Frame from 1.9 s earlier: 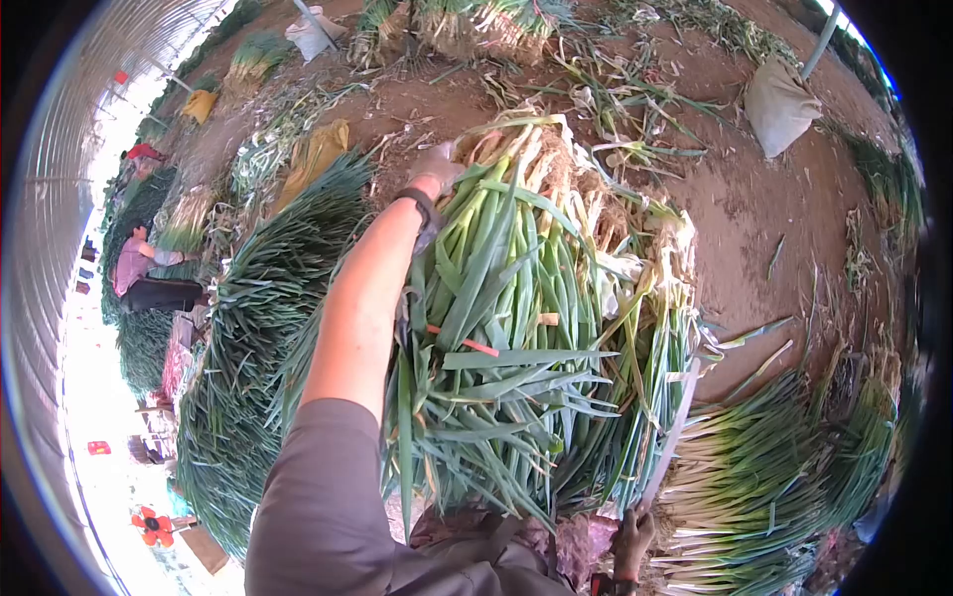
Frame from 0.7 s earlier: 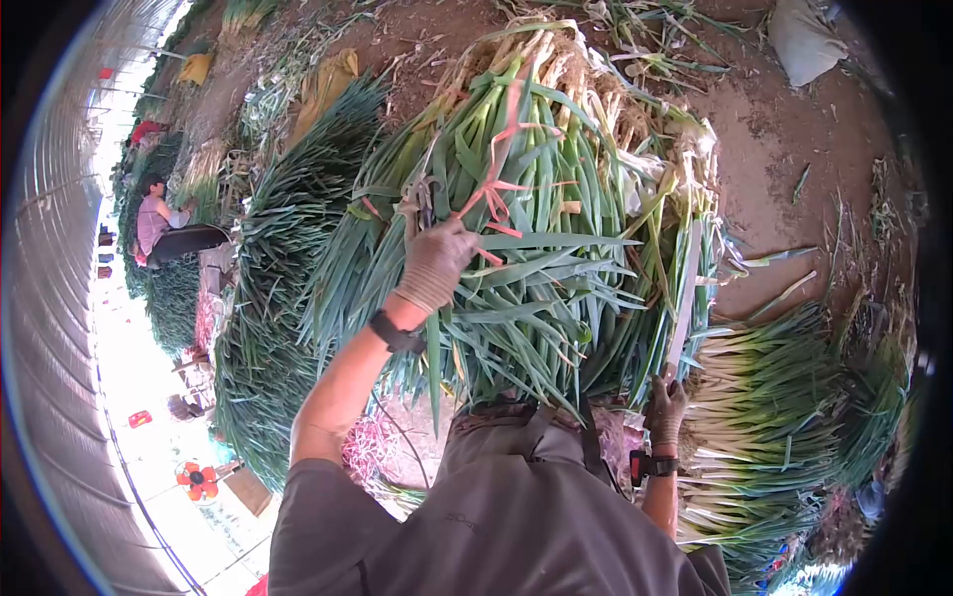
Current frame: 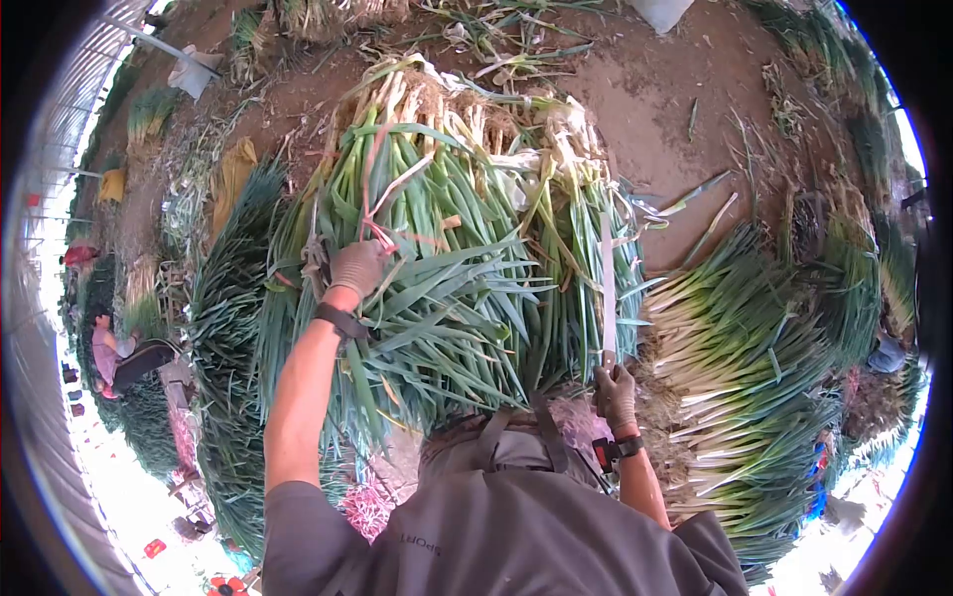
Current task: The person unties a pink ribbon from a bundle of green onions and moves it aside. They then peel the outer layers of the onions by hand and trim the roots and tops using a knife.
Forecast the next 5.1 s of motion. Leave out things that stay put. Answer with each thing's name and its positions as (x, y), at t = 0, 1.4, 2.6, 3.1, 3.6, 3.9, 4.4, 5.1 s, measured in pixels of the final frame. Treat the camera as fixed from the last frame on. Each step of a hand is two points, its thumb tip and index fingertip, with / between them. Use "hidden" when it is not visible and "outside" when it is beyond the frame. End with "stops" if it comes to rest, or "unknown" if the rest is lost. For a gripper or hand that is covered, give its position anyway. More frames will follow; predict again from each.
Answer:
pink ribbon: (378, 226) (224, 478) hidden hidden hidden hidden hidden hidden
long knife with wooden handle: (608, 298) hidden hidden (431, 328) (346, 352) (287, 373) (289, 358) (270, 411)
left hand: (385, 250)/(378, 256) (207, 527)/(210, 526) (299, 587)/(293, 590) (266, 444)/(265, 445) (341, 339)/(328, 325) (367, 354)/(357, 337) (354, 376)/(330, 354) (309, 468)/(290, 449)
right hand: (597, 368)/(598, 375) (578, 339)/(579, 338) (491, 386)/(494, 362) (459, 421)/(469, 428) (408, 462)/(420, 459) (334, 449)/(347, 445) (327, 429)/(340, 424) (307, 443)/(312, 446)

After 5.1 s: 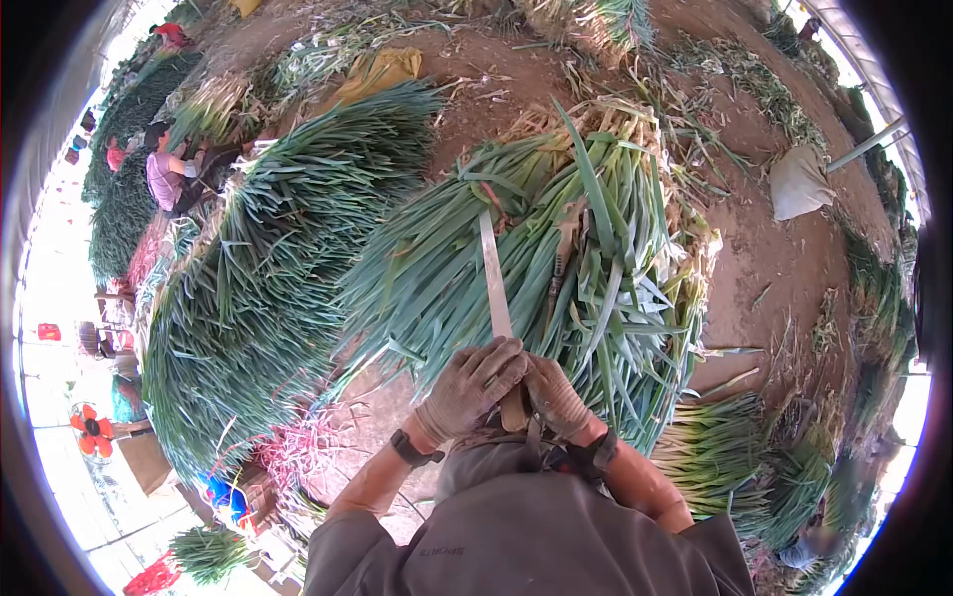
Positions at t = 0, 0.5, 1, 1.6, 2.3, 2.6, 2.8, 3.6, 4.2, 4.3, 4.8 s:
long knife with wooden handle: (499, 305) (450, 250) (466, 160) (462, 212) stops
small narrow peeling knife: (566, 241) (566, 241) (566, 241) (580, 236) (514, 283) hidden hidden hidden hidden hidden (619, 379)
left hand: (504, 392)/(523, 360) (463, 252)/(471, 227) (472, 143)/(461, 151) (547, 274)/(530, 256) (464, 319)/(458, 297) (365, 407)/(355, 394) (412, 388)/(403, 379) (434, 387)/(424, 385) (413, 460)/(404, 462) (407, 474)/(396, 474) (636, 416)/(628, 383)
right hand: (514, 363)/(501, 369) (556, 354)/(541, 363) (625, 383)/(610, 390) (610, 366)/(596, 371) (635, 435)/(629, 437) (582, 503)/(585, 500) (590, 500)/(588, 492) (616, 486)/(616, 475) (659, 512)/(664, 499) (685, 498)/(682, 497) (611, 419)/(625, 400)

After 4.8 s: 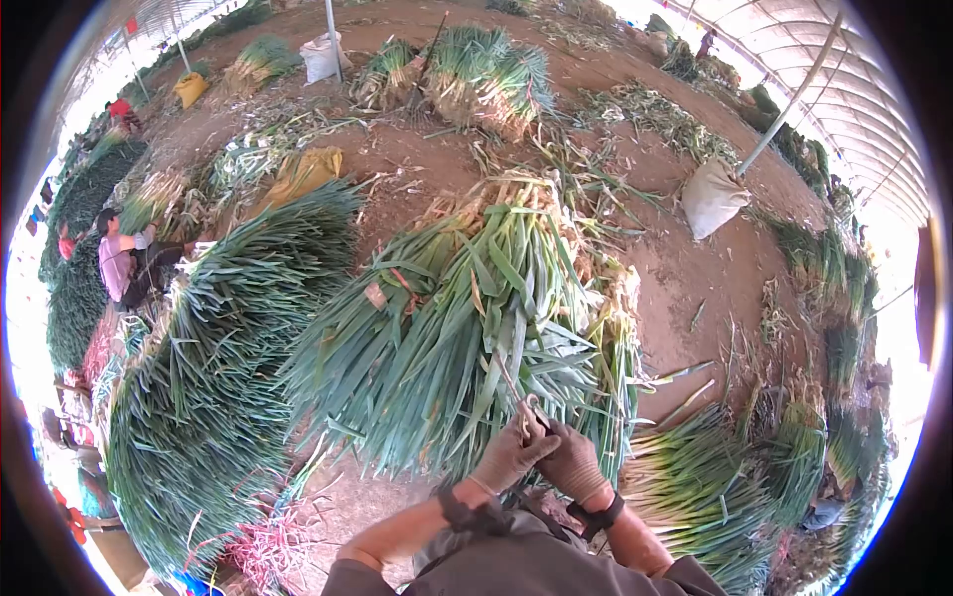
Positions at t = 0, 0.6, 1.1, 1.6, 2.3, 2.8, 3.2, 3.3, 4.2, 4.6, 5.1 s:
small narrow peeling knife: (523, 407) (579, 412) (670, 416) (646, 429) (622, 424) (618, 411) (616, 392) (616, 387) (618, 375) (634, 402) (627, 389)
handful of green onions: hidden (612, 373) (612, 373) (616, 369) (618, 382) (612, 384) (612, 381) (610, 380) (617, 377) (630, 385) (626, 368)
left hand: (555, 439)/(543, 414) (608, 431)/(602, 425) (638, 413)/(629, 396) (622, 380)/(609, 356) (626, 395)/(611, 392) (619, 391)/(606, 394) (619, 391)/(605, 392) (618, 392)/(604, 393) (626, 398)/(607, 379) (642, 420)/(635, 398) (629, 372)/(626, 352)
right hand: (535, 449)/(546, 430) (595, 462)/(613, 422) (688, 434)/(687, 420) (665, 440)/(667, 425) (645, 432)/(646, 416) (639, 417)/(640, 404) (633, 398)/(637, 386) (633, 394)/(636, 383) (633, 380)/(635, 372) (650, 408)/(650, 397) (643, 396)/(643, 388)

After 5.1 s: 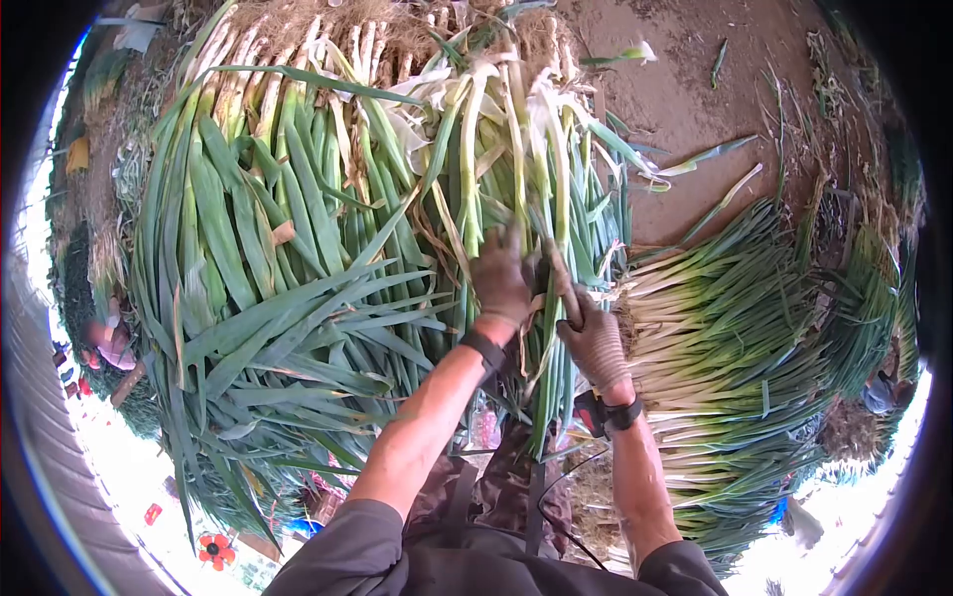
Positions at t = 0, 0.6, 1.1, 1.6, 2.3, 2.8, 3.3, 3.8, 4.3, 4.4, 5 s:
small narrow peeling knife: (557, 268) (540, 210) (547, 156) (512, 273) (516, 164) (553, 307) (568, 338) (555, 260) (569, 173) (571, 179) (543, 284)
handful of green onions: (521, 253) (517, 236) (534, 258) (478, 224) (489, 243) (510, 241) (526, 248) (527, 252) (537, 238) (544, 232) (530, 230)
clump of onion peels and loose leaves: hidden hidden hidden hidden hidden hidden hidden hidden (420, 147) (420, 147) (447, 106)
left hand: (536, 255)/(516, 215) (526, 267)/(507, 246) (543, 293)/(529, 269) (484, 246)/(461, 231) (507, 284)/(475, 263) (534, 284)/(502, 266) (534, 269)/(512, 256) (535, 272)/(513, 261) (560, 272)/(542, 259) (560, 269)/(539, 250) (482, 149)/(431, 113)
right hand: (562, 321)/(570, 290) (544, 248)/(557, 217) (546, 195)/(552, 169) (516, 324)/(527, 285) (519, 204)/(527, 182) (569, 370)/(570, 328) (576, 401)/(584, 354) (562, 311)/(571, 270) (570, 228)/(573, 199) (574, 241)/(578, 204) (554, 346)/(557, 302)

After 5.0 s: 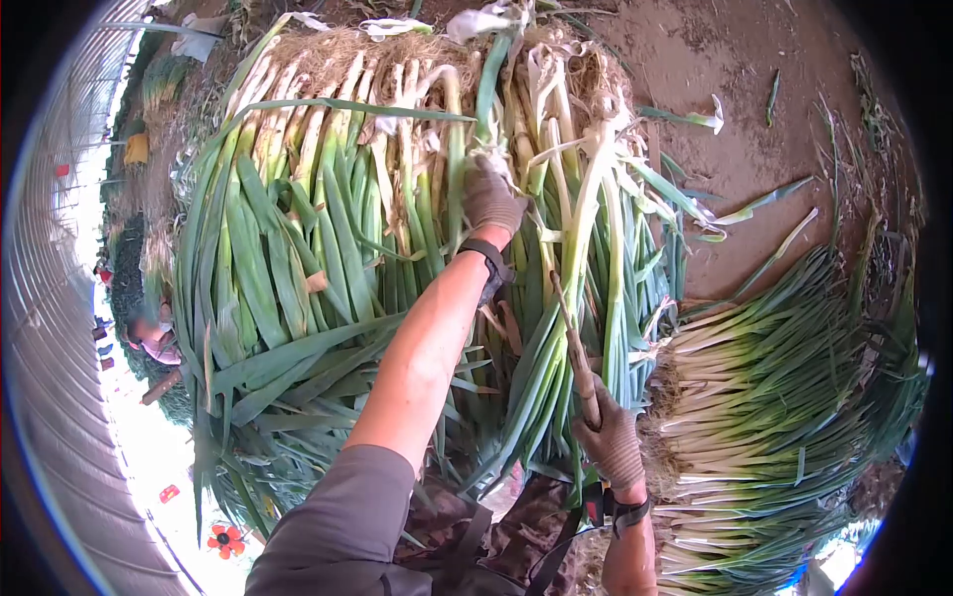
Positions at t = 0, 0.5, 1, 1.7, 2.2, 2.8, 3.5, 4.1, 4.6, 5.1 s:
small narrow peeling knife: (576, 355) (608, 362) (494, 376) (504, 384) (538, 415) (557, 435) (550, 358) (557, 246) (552, 329) (574, 255)
clump of onion peels and loose leaves: (488, 156) (433, 27) hidden hidden hidden hidden hidden hidden hidden hidden
handful of green onions: hidden hidden (432, 268) (432, 299) (524, 363) (542, 333) (527, 335) (526, 321) (526, 325) (530, 331)
left hand: (527, 202)/(476, 161) (405, 29)/(404, 17) (456, 367)/(431, 335) (415, 362)/(403, 340) (504, 486)/(505, 465) (542, 378)/(516, 353) (534, 386)/(507, 357) (531, 392)/(505, 357) (537, 390)/(506, 354) (528, 388)/(502, 357)
right hand: (578, 421)/(589, 374) (599, 430)/(612, 382) (522, 447)/(519, 388) (516, 457)/(523, 405) (530, 490)/(549, 439) (550, 487)/(570, 449) (554, 410)/(568, 373) (559, 290)/(571, 265) (554, 375)/(567, 343) (575, 298)/(585, 280)

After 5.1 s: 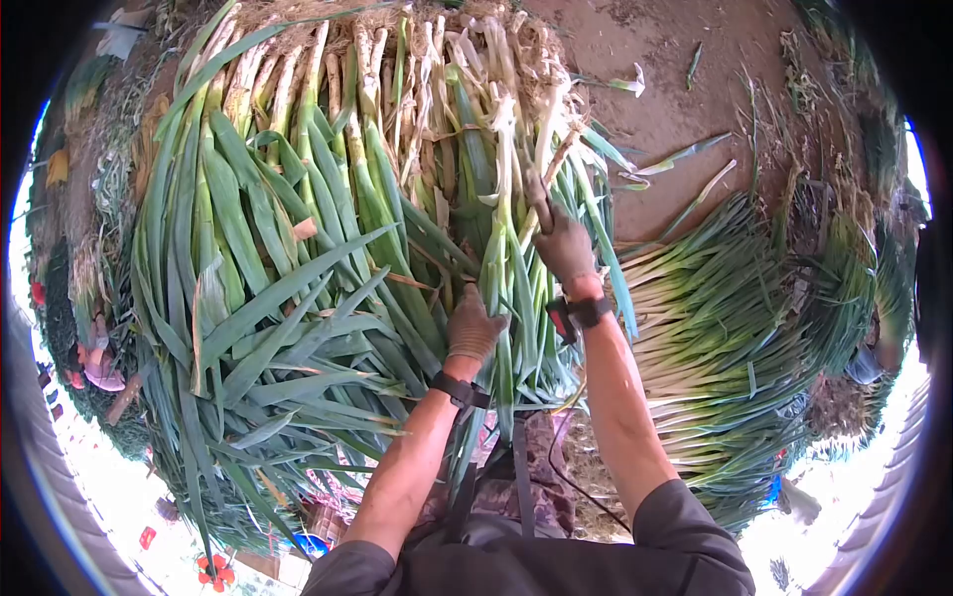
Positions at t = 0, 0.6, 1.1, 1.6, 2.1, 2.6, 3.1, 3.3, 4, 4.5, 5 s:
small narrow peeling knife: (536, 191) (541, 352) (551, 344) (555, 261) (568, 202) (538, 234) (471, 293) (501, 293) (499, 333) (499, 305) (493, 222)
handful of green onions: hidden (381, 211) (381, 211) (381, 211) (381, 211) (381, 211) (376, 198) (384, 200) (449, 262) stops
left hand: (505, 317)/(477, 293) (496, 318)/(493, 303) (497, 318)/(496, 305) (500, 318)/(498, 297) (500, 316)/(498, 299) (526, 317)/(510, 300) (390, 225)/(370, 206) (401, 216)/(388, 200) (468, 297)/(453, 276) (473, 293)/(454, 275) (478, 297)/(454, 273)
right hand: (541, 227)/(547, 212) (538, 404)/(550, 369) (550, 389)/(562, 351) (553, 304)/(564, 281) (563, 238)/(574, 226) (542, 280)/(546, 254) (489, 349)/(488, 303) (509, 350)/(514, 304) (515, 383)/(520, 346) (514, 353)/(521, 316) (506, 259)/(511, 232)

